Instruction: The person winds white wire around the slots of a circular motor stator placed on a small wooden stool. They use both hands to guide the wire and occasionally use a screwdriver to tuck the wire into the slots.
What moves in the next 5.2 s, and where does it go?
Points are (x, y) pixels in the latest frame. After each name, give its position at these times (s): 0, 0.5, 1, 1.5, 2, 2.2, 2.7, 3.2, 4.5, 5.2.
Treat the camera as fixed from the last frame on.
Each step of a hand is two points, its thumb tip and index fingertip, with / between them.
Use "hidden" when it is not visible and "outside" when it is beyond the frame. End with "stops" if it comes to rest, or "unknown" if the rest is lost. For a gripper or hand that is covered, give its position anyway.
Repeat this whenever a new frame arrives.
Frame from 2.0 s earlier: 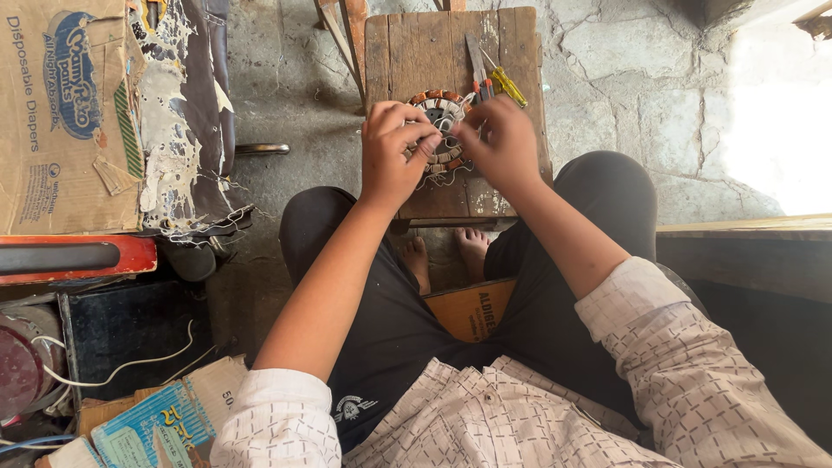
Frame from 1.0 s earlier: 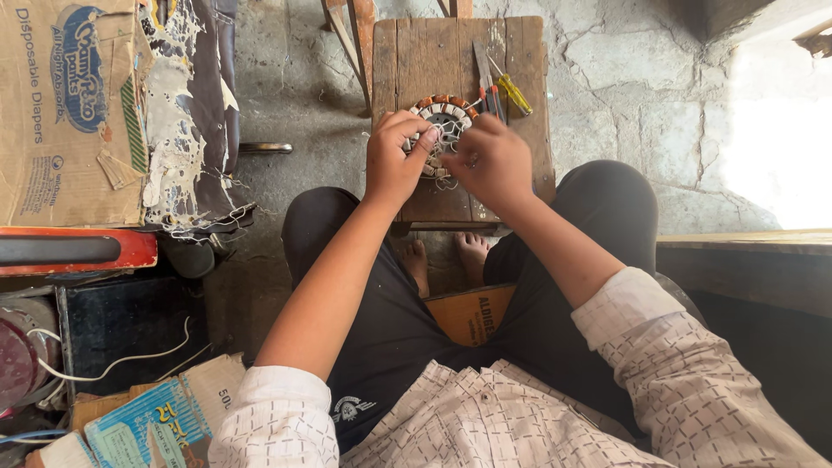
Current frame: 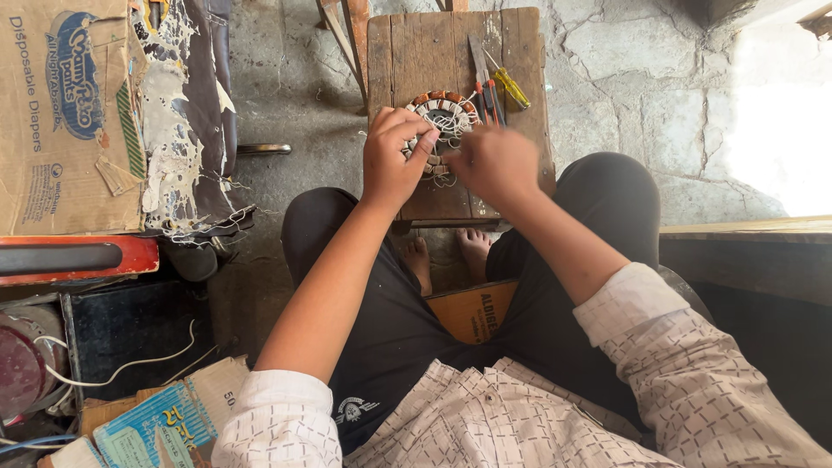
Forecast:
left hand: (438, 134)/(432, 132) (456, 149)/(446, 138) (446, 145)/(439, 139) (452, 143)/(443, 132) (445, 137)/(439, 131) (448, 139)/(442, 131) (448, 133)/(438, 134) (455, 146)/(445, 139) (449, 134)/(443, 126) (448, 139)/(441, 137)
right hand: (449, 161)/(468, 153) (458, 134)/(463, 129) (448, 147)/(458, 145) (454, 134)/(466, 136) (446, 146)/(462, 145) (441, 163)/(445, 153) (449, 142)/(463, 131) (463, 125)/(471, 123) (447, 150)/(457, 143) (445, 159)/(453, 151)

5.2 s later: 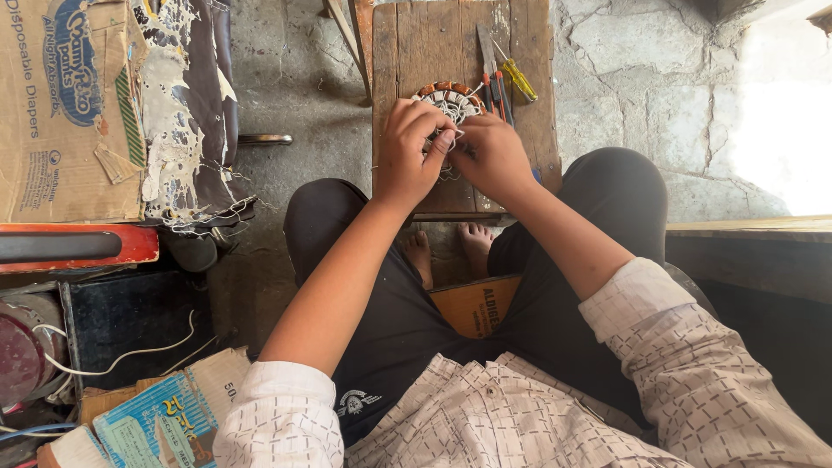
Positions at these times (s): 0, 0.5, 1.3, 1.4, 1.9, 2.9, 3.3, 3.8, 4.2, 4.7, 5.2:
left hand: (453, 130)/(446, 128) (453, 132)/(443, 131) (458, 149)/(450, 143) (453, 145)/(445, 142) (435, 124)/(430, 122) (451, 124)/(444, 118) (435, 117)/(433, 119) (425, 111)/(422, 115) (425, 112)/(421, 114) (453, 142)/(445, 139) (444, 150)/(435, 147)
right hand: (449, 151)/(457, 143) (456, 119)/(480, 110) (499, 91)/(505, 93) (517, 100)/(533, 63) (463, 145)/(460, 144) (484, 109)/(490, 109) (470, 146)/(461, 134) (555, 105)/(538, 101) (577, 90)/(576, 68) (484, 150)/(485, 141) (474, 165)/(478, 140)

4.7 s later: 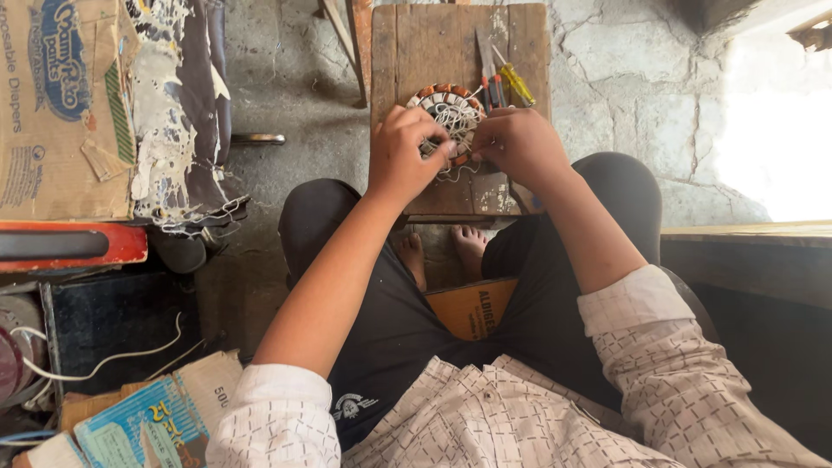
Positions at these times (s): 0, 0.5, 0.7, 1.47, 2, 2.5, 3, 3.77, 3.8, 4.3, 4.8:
left hand: (449, 146)/(441, 142) (440, 154)/(431, 150) (435, 146)/(426, 145) (446, 166)/(450, 160) (441, 161)/(445, 159) (440, 146)/(437, 144) (441, 149)/(442, 142) (447, 145)/(451, 144) (446, 143)/(449, 136) (436, 135)/(444, 133) (456, 152)/(452, 143)
right hand: (480, 155)/(480, 146) (470, 169)/(474, 145) (449, 179)/(459, 169) (466, 182)/(475, 172) (507, 111)/(510, 106) (442, 172)/(453, 166) (456, 171)/(457, 164) (454, 160)/(452, 149) (457, 158)/(452, 148) (459, 153)/(453, 122) (467, 146)/(458, 136)

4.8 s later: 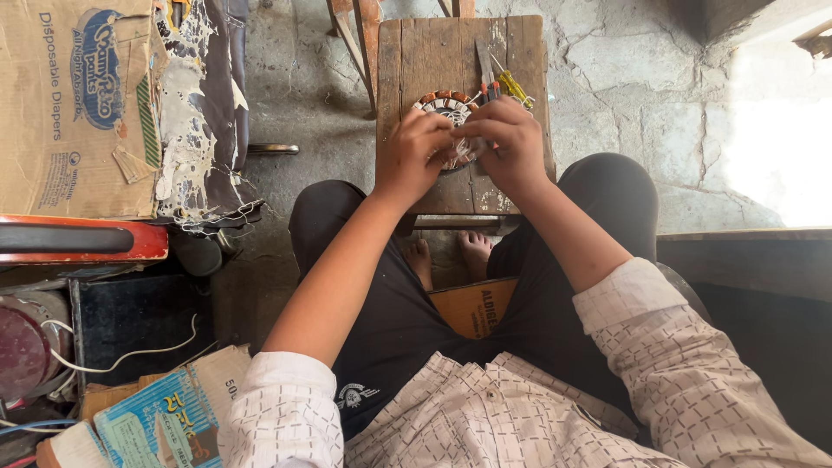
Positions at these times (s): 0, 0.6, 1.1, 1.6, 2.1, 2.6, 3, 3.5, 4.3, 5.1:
white winding wire: (459, 134) (449, 132) (448, 137) (456, 130) (454, 140) (445, 130) (462, 147) (445, 118) (453, 138) (474, 138)
left hand: (457, 149)/(454, 141) (447, 138)/(448, 119) (449, 135)/(451, 127) (455, 135)/(449, 132) (452, 144)/(453, 122) (433, 131)/(438, 121) (466, 152)/(455, 140) (437, 123)/(429, 113) (459, 155)/(451, 148) (443, 147)/(435, 149)
right hand: (467, 143)/(458, 133) (459, 144)/(458, 134) (458, 160)/(453, 149) (466, 137)/(463, 111) (465, 139)/(458, 130) (447, 164)/(448, 148) (470, 128)/(466, 118) (449, 153)/(457, 146) (455, 144)/(460, 124) (502, 107)/(513, 74)

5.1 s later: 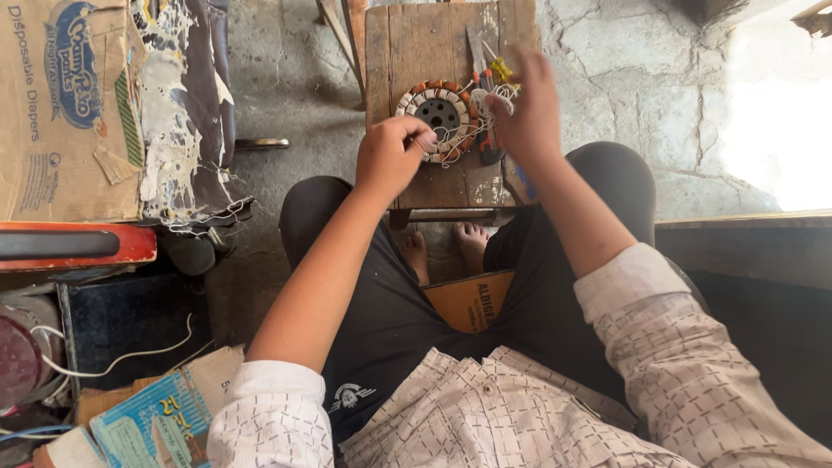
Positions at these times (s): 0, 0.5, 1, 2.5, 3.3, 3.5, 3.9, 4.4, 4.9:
white winding wire: (468, 126) (454, 138) (446, 150) (485, 123) (480, 121) (476, 109) (504, 137) (469, 147) (486, 169)
left hand: (435, 136)/(428, 138) (445, 158)/(437, 152) (431, 159)/(426, 155) (454, 155)/(451, 145) (482, 97)/(475, 96) (472, 98)/(460, 89) (460, 142)/(453, 137) (476, 96)/(466, 95) (471, 129)/(462, 128)
right hand: (496, 92)/(507, 57) (464, 127)/(465, 114) (459, 159)/(457, 152) (570, 52)/(561, 65) (459, 129)/(463, 117) (472, 110)/(482, 107) (558, 61)/(549, 72) (477, 129)/(493, 85) (641, 46)/(624, 55)

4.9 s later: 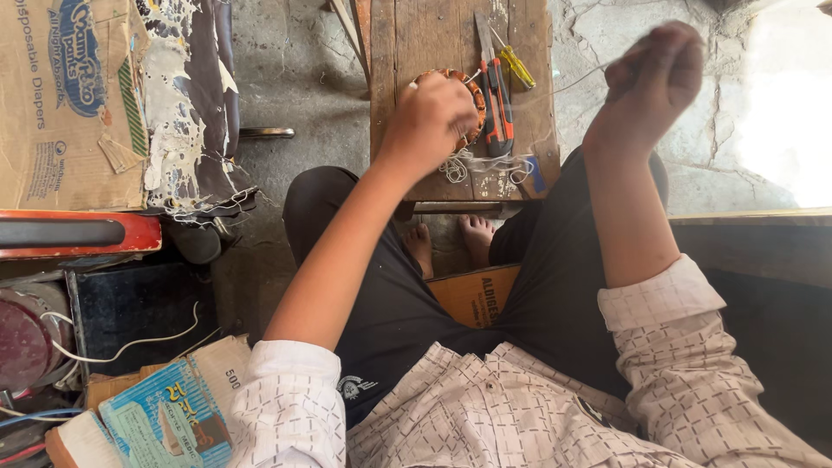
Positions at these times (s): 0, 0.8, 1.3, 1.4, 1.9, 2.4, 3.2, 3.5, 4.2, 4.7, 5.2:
white winding wire: (494, 161) (506, 130) (457, 159) (499, 137) (514, 165) (456, 253) (456, 243) (455, 237) (454, 240) (455, 242) (448, 182)
left hand: (479, 119)/(470, 118) (482, 142)/(481, 126) (494, 111)/(486, 93) (491, 113)/(484, 82) (459, 187)/(453, 192) (465, 231)/(456, 214) (445, 149)/(442, 148) (440, 136)/(437, 131) (441, 134)/(439, 129) (447, 148)/(434, 143) (439, 126)/(430, 131)
right hand: (663, 32)/(644, 42) (698, 36)/(704, 20) (482, 133)/(484, 98) (515, 108)/(503, 97) (560, 67)/(598, 27) (462, 166)/(476, 157) (464, 148)/(473, 139) (460, 137)/(475, 132) (450, 156)/(451, 142) (460, 131)/(460, 123) (450, 162)/(448, 151)

